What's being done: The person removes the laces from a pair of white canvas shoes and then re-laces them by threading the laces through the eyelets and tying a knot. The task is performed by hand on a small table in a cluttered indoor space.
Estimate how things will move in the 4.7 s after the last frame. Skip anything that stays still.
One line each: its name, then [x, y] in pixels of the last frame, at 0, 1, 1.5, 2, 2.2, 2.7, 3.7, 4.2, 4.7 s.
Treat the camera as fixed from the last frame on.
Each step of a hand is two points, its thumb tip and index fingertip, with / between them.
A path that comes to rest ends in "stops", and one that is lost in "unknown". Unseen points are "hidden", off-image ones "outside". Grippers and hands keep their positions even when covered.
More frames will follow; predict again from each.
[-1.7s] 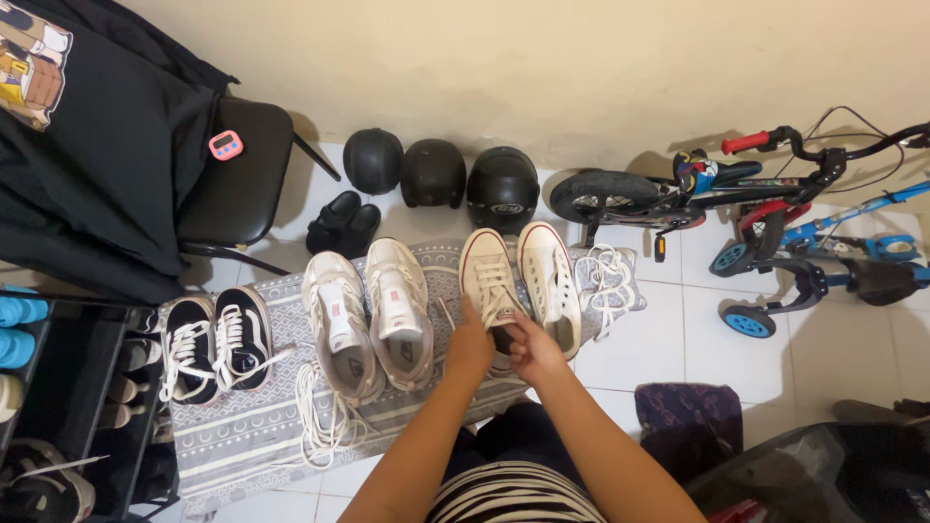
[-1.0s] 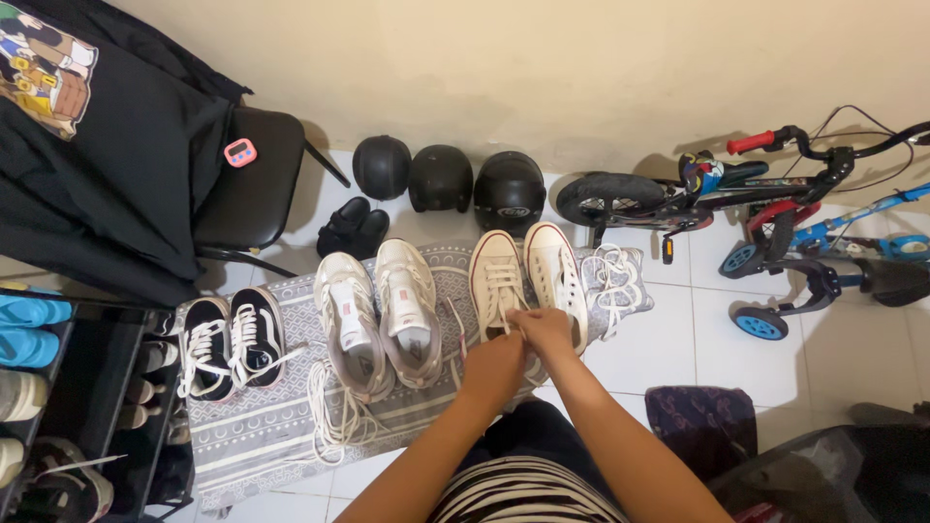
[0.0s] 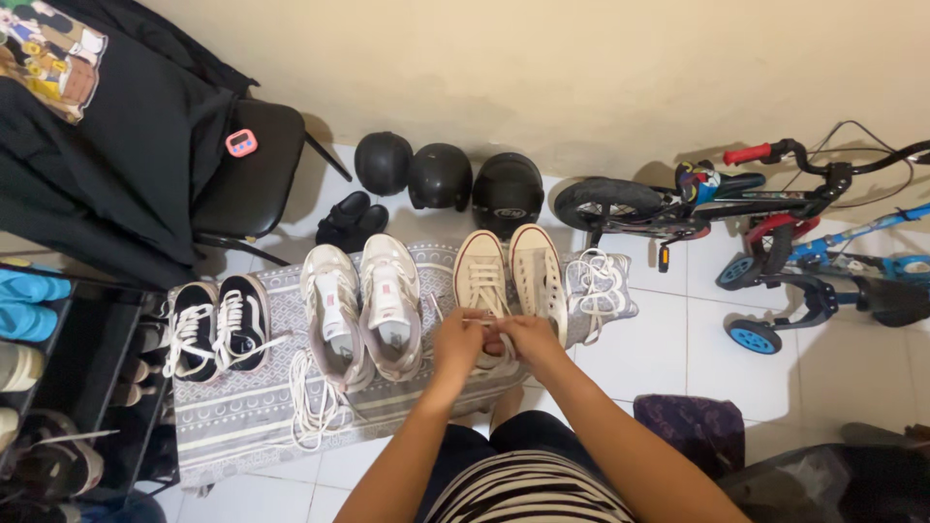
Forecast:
white flat shoelace: [487, 302] [484, 300] [489, 300] [490, 299] [483, 306] [486, 288] [516, 285] [510, 289] [509, 289]
left hand: [478, 322]/[482, 311] [469, 319]/[474, 320] [465, 316]/[467, 317] [457, 309]/[461, 319] [466, 320]/[470, 329] [446, 286]/[448, 308] [508, 290]/[510, 282] [483, 295]/[485, 308] [453, 289]/[454, 300]
right hand: [502, 324]/[492, 329] [523, 337]/[519, 349] [530, 336]/[527, 349] [531, 337]/[539, 333] [494, 317]/[493, 291] [513, 290]/[512, 279] [528, 287]/[523, 267] [545, 281]/[541, 267] [578, 293]/[578, 280]

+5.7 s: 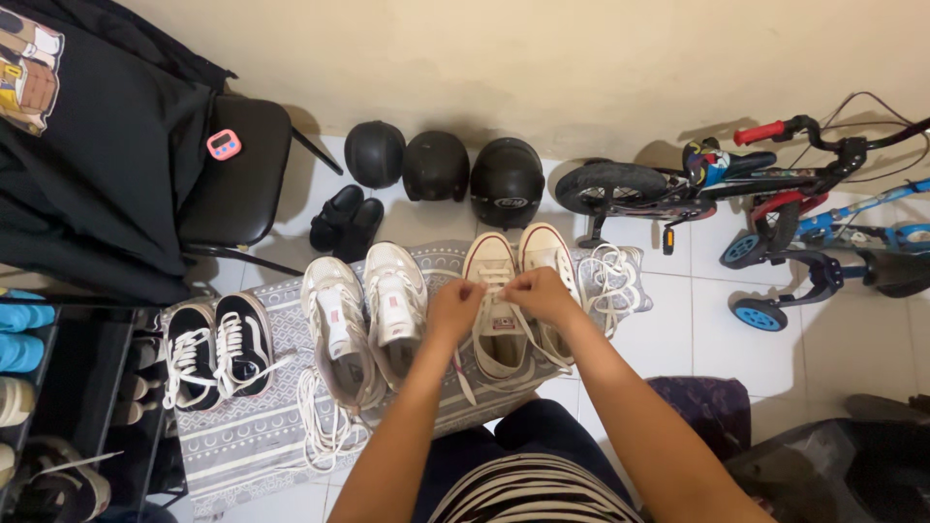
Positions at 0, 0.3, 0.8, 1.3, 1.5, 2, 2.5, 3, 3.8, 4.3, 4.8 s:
white flat shoelace: [494, 291] [490, 293] [490, 291] [489, 294] [492, 297] [489, 311] [490, 307] [491, 294] [485, 288] [494, 297] [503, 308]
left hand: [488, 290]/[479, 295] [484, 305]/[478, 298] [480, 306]/[482, 303] [469, 301]/[467, 303] [437, 296]/[443, 295] [383, 303]/[393, 306] [429, 351]/[433, 349] [477, 309]/[481, 298] [477, 316]/[479, 328] [476, 314]/[479, 330] [475, 323]/[482, 322]
right hand: [503, 294]/[508, 296] [498, 300]/[497, 304] [496, 303]/[496, 309] [501, 314]/[497, 301] [530, 296]/[527, 287] [525, 300]/[524, 294] [525, 299]/[523, 290] [499, 305]/[496, 295] [494, 300]/[496, 297] [508, 322]/[515, 315] [528, 331]/[527, 335]

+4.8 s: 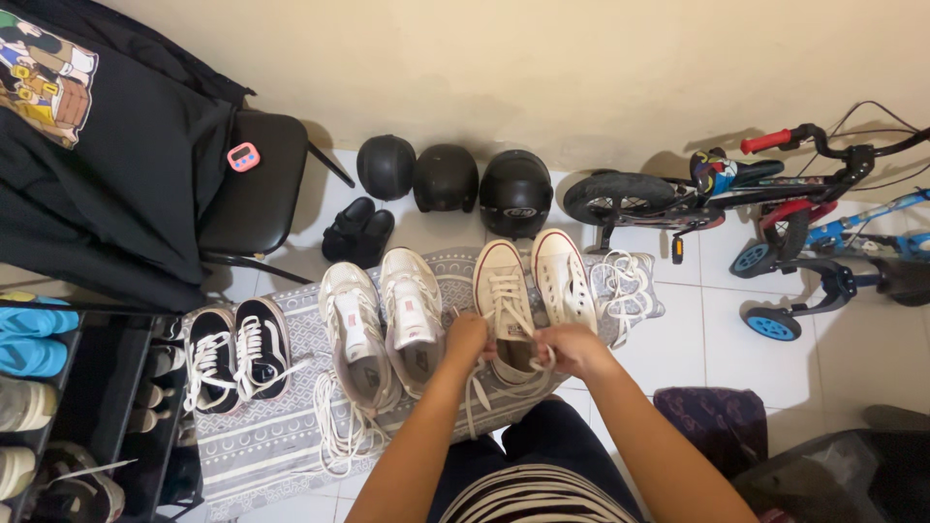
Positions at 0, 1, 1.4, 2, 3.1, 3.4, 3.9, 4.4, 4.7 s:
white canvas shoe: [504, 305] [499, 301] [501, 305] [506, 311] [506, 303] [509, 307] [506, 305] [524, 329] [524, 329]
left hand: [484, 325]/[491, 325] [507, 337]/[486, 335] [477, 314]/[479, 322] [468, 321]/[477, 331] [491, 333]/[486, 293] [487, 342]/[477, 303] [483, 337]/[477, 299] [475, 324]/[479, 330] [465, 309]/[470, 329]
right hand: [536, 334]/[535, 338] [524, 347]/[520, 340] [520, 321]/[523, 318] [540, 332]/[544, 341] [532, 336]/[520, 306] [530, 335]/[523, 309] [527, 318]/[522, 304] [541, 325]/[538, 324] [538, 348]/[530, 361]

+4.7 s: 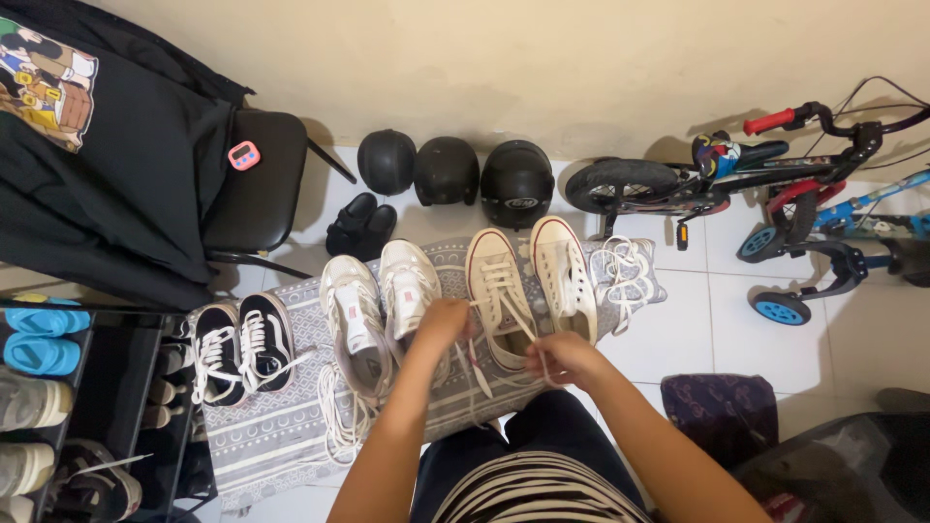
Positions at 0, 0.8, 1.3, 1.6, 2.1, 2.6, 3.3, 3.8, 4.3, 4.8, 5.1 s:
white flat shoelace: [506, 298] [513, 281] [541, 266] [539, 267] [519, 281] [504, 292] [506, 284] [505, 283] [503, 280] [506, 289] [503, 296]
left hand: [466, 302]/[471, 321] [496, 238]/[510, 233] [530, 260]/[535, 267] [533, 257]/[530, 273] [519, 264]/[514, 273] [497, 262]/[494, 274] [499, 301]/[496, 302] [508, 300]/[504, 298] [506, 297]/[501, 297] [472, 309]/[474, 309] [425, 318]/[429, 316]
right hand: [539, 340]/[531, 352] [530, 262]/[522, 258] [588, 216]/[570, 229] [565, 232]/[554, 248] [515, 281]/[517, 267] [534, 302]/[529, 297] [521, 290]/[523, 280] [518, 293]/[521, 290] [516, 287]/[521, 286] [543, 268]/[540, 260] [535, 272]/[537, 267]

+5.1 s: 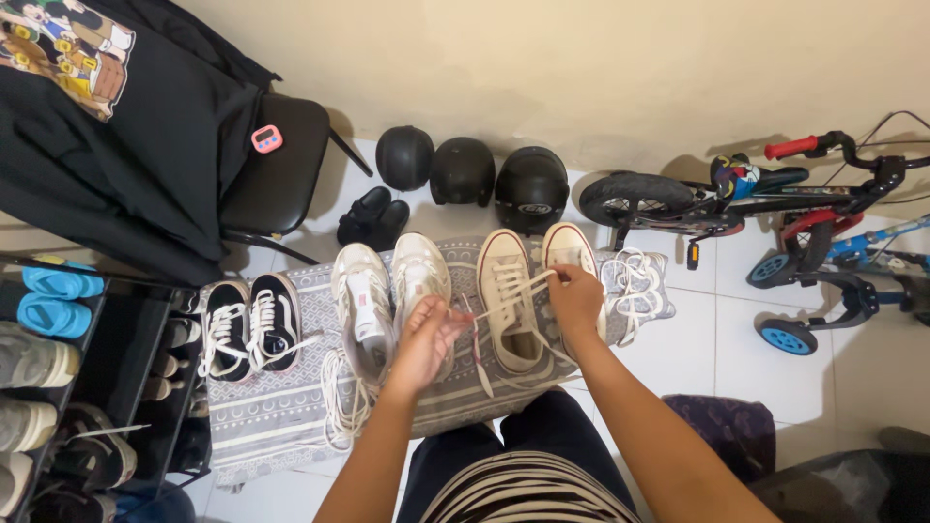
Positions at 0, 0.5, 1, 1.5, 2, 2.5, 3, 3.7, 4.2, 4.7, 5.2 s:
white flat shoelace: [517, 291] [516, 296] [516, 288] [514, 288] [514, 288] [519, 297] [522, 305] [528, 305] [521, 298] [531, 300] [550, 319]
left hand: [440, 305]/[444, 304] [450, 372]/[455, 375] [519, 325]/[488, 288] [500, 326]/[483, 302] [501, 334]/[480, 303] [513, 335]/[497, 316] [527, 322]/[527, 327] [526, 315]/[525, 306] [561, 361]/[563, 356] [506, 306]/[514, 290] [556, 317]/[551, 320]
right hand: [550, 271]/[553, 266] [540, 293]/[538, 285] [528, 315]/[534, 294] [531, 345]/[524, 320] [534, 333]/[530, 319] [542, 324]/[539, 318] [537, 343]/[533, 336] [532, 337]/[539, 342] [543, 311]/[528, 318] [548, 319]/[557, 310] [566, 322]/[560, 342]

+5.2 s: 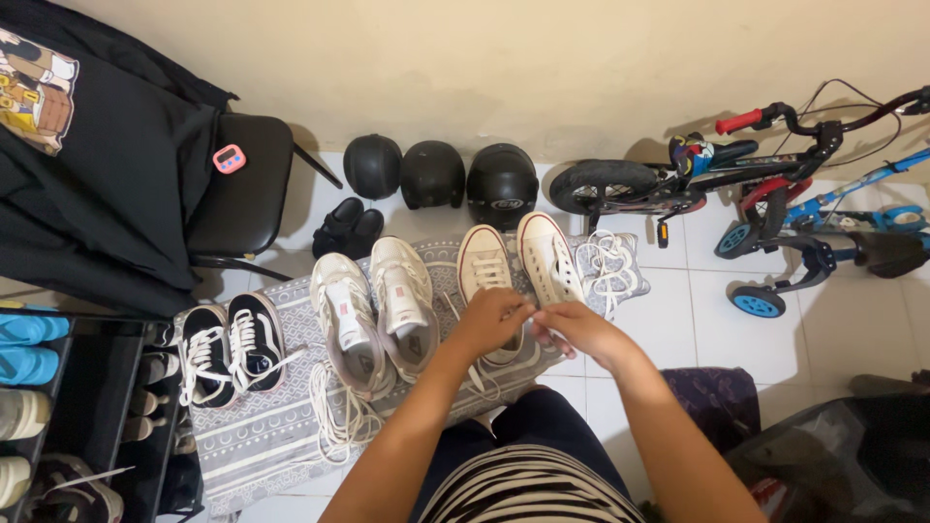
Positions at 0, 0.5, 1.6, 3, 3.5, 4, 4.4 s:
white flat shoelace: [525, 312] [528, 334] [520, 329] [505, 297] stops
left hand: [529, 311]/[525, 313] [519, 344]/[513, 345] [519, 338]/[512, 345] [497, 297]/[495, 300] [495, 296]/[489, 307] [495, 294]/[492, 302] [505, 297]/[499, 301]
right hand: [540, 314]/[537, 334] [573, 328]/[571, 346] [548, 327]/[545, 344] [521, 300]/[519, 300] stops

